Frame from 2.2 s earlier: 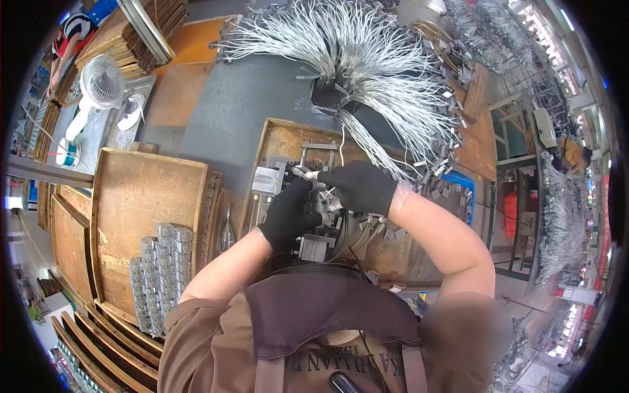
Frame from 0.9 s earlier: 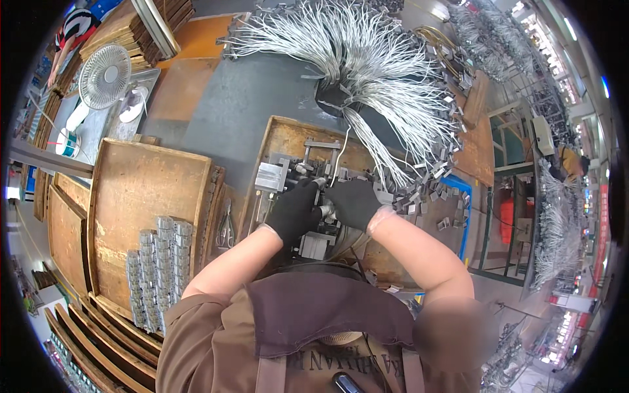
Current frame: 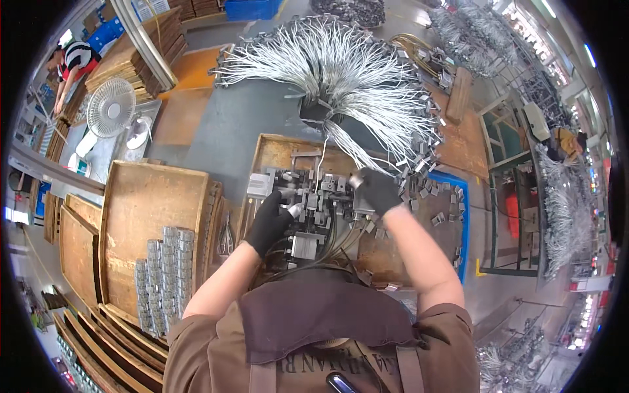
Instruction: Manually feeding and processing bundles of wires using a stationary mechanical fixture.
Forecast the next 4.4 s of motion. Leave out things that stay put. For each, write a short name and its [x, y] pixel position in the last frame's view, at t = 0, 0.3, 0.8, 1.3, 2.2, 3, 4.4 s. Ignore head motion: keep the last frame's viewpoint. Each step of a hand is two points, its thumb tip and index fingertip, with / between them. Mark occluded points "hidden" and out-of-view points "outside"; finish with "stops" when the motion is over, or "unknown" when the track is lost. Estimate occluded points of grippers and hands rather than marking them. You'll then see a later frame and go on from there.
white wire with metal end: [321, 162] [321, 162] [321, 162] [322, 161] [324, 159] [261, 137] [261, 137]
white wire with metal end: hidden hidden hidden hidden hidden [336, 151] [320, 165]
small metal block: hidden hidden hidden [148, 262] [326, 189] [308, 190] [312, 199]
left hand: [301, 211]/[294, 193] [268, 223]/[266, 210] [144, 269]/[136, 255] [146, 262]/[145, 258] [330, 184]/[333, 188] [312, 216]/[310, 190] [315, 208]/[308, 187]
right hand: [350, 182]/[357, 181] [363, 181]/[367, 172] [329, 137]/[331, 114] [295, 184]/[308, 155] [389, 221]/[385, 213] [327, 196]/[307, 179] [325, 210]/[321, 202]

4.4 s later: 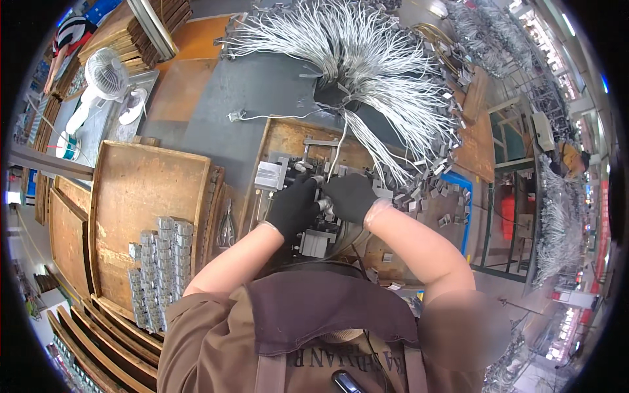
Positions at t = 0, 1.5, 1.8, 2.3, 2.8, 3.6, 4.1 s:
white wire with metal end: [336, 157] [338, 155] [338, 155] [338, 155] [338, 155] [335, 157] [304, 117]
small metal block: [323, 193] [327, 203] [327, 203] [327, 203] hidden hidden [294, 149]
small metal block: hidden hidden hidden hidden [139, 248] [323, 188] [291, 153]
left hand: [327, 204]/[320, 179] [242, 232]/[245, 224] [205, 230]/[211, 222] [138, 235]/[128, 225] [140, 249]/[136, 239] [324, 201]/[324, 185] [294, 153]/[296, 145]
right hand: [335, 205]/[332, 196] [390, 183]/[388, 174] [408, 175]/[402, 174] [435, 127]/[424, 120] [316, 186]/[321, 172] [378, 211]/[383, 200] [352, 194]/[347, 181]

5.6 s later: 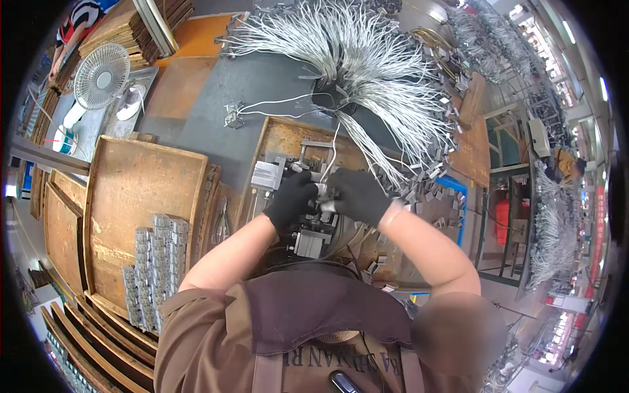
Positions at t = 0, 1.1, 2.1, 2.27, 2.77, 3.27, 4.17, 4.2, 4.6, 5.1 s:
white wire with metal end: [332, 159] [336, 157] [329, 164] [329, 164] [329, 164] [329, 164] [285, 117] [287, 116] [281, 133] [281, 133]
small metal block: [321, 192] [321, 191] hidden hidden hidden hidden hidden hidden [247, 148] [247, 148]
small metal block: hidden hidden hidden hidden [129, 270] [100, 253] [271, 123] [271, 124] [319, 184] [316, 186]
left hand: [321, 187]/[324, 183] [324, 200]/[314, 177] [283, 218]/[292, 194] [185, 219]/[189, 204] [126, 271]/[123, 258] [102, 254]/[100, 246] [283, 126]/[282, 119] [271, 121]/[266, 112] [324, 203]/[321, 177] [318, 203]/[317, 177]
right hand: [329, 208]/[328, 186] [333, 207]/[334, 194] [391, 209]/[389, 188] [396, 197]/[394, 180] [330, 192]/[337, 174] [342, 174]/[337, 173] [357, 200]/[348, 188] [347, 192]/[338, 179] [336, 198]/[317, 164] [328, 196]/[310, 168]

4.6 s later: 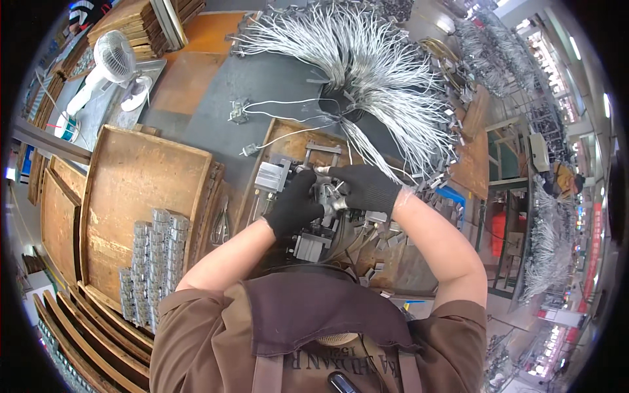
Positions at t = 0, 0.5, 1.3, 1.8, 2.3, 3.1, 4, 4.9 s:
white wire with metal end: [349, 152] [349, 152] [341, 165] [338, 165] [339, 165] [338, 175] [338, 175] [326, 132]
small metal block: [322, 189] [320, 191] [328, 201] hidden hidden hidden hidden hidden
small metal block: hidden hidden hidden hidden hidden hidden [94, 252] [321, 151]
left hand: [327, 207]/[325, 182] [321, 207]/[321, 182] [338, 218]/[333, 189] [326, 206]/[319, 191] [326, 202]/[318, 183] [125, 230]/[119, 216] [92, 255]/[91, 245] [321, 161]/[319, 155]
right hand: [339, 203]/[322, 169] [331, 201]/[315, 172] [340, 213]/[338, 200] [334, 211]/[334, 197] [334, 207]/[335, 196] [404, 158]/[397, 157] [349, 154]/[349, 161] [372, 227]/[368, 212]

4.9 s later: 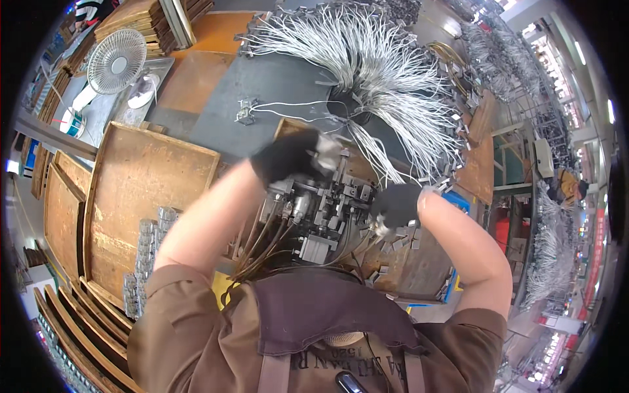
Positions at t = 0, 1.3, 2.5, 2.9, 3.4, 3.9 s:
white wire with metal end: [332, 135] [296, 127] stops
white wire with metal end: hidden [363, 159] [347, 169] [349, 173] [354, 167] [352, 172]
small metal block: [327, 153] [324, 195] [331, 201] [331, 206] hidden hidden
left hand: [327, 163]/[325, 158] [325, 211]/[323, 185] [329, 198]/[334, 192] [335, 219]/[330, 181] [337, 203]/[330, 176] [321, 212]/[313, 179]
right hand: [376, 230]/[373, 215] [346, 199]/[325, 173] [344, 207]/[343, 189] [344, 216]/[341, 204] [337, 210]/[343, 197] [387, 176]/[395, 166]

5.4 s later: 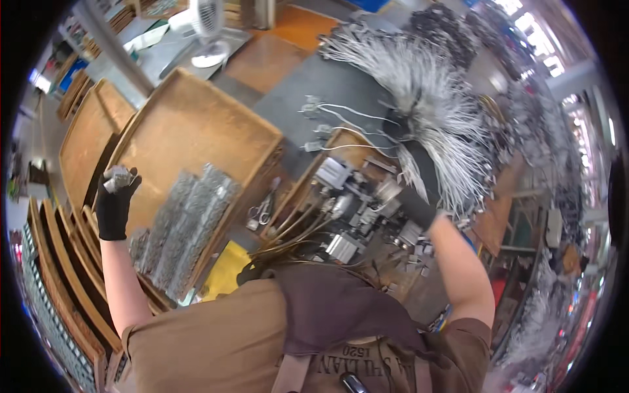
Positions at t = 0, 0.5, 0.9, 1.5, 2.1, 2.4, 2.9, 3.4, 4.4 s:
white wire with metal end: [393, 187] [395, 189] [361, 134] [350, 127] stops
white wire with metal end: hidden hidden hidden [398, 173] [398, 173] [383, 176] [385, 183] [383, 182] [392, 186]
small metal block: [118, 179] [386, 216] [343, 130] [366, 199] [366, 199] [362, 200] [367, 211] [367, 203] hidden
left hand: [113, 175]/[126, 169] [382, 223]/[385, 217] [349, 141]/[345, 128] [365, 214]/[368, 191] [363, 202]/[365, 188] [360, 196]/[362, 193] [370, 223]/[368, 194] [372, 211]/[367, 195] [134, 187]/[131, 173]
right hand: [387, 186]/[386, 175] [410, 228]/[408, 215] [389, 216]/[383, 196] [377, 212]/[374, 181] [373, 206]/[365, 171] [391, 193]/[390, 173] [375, 223]/[376, 212] [370, 216]/[379, 204] [445, 164]/[438, 161]

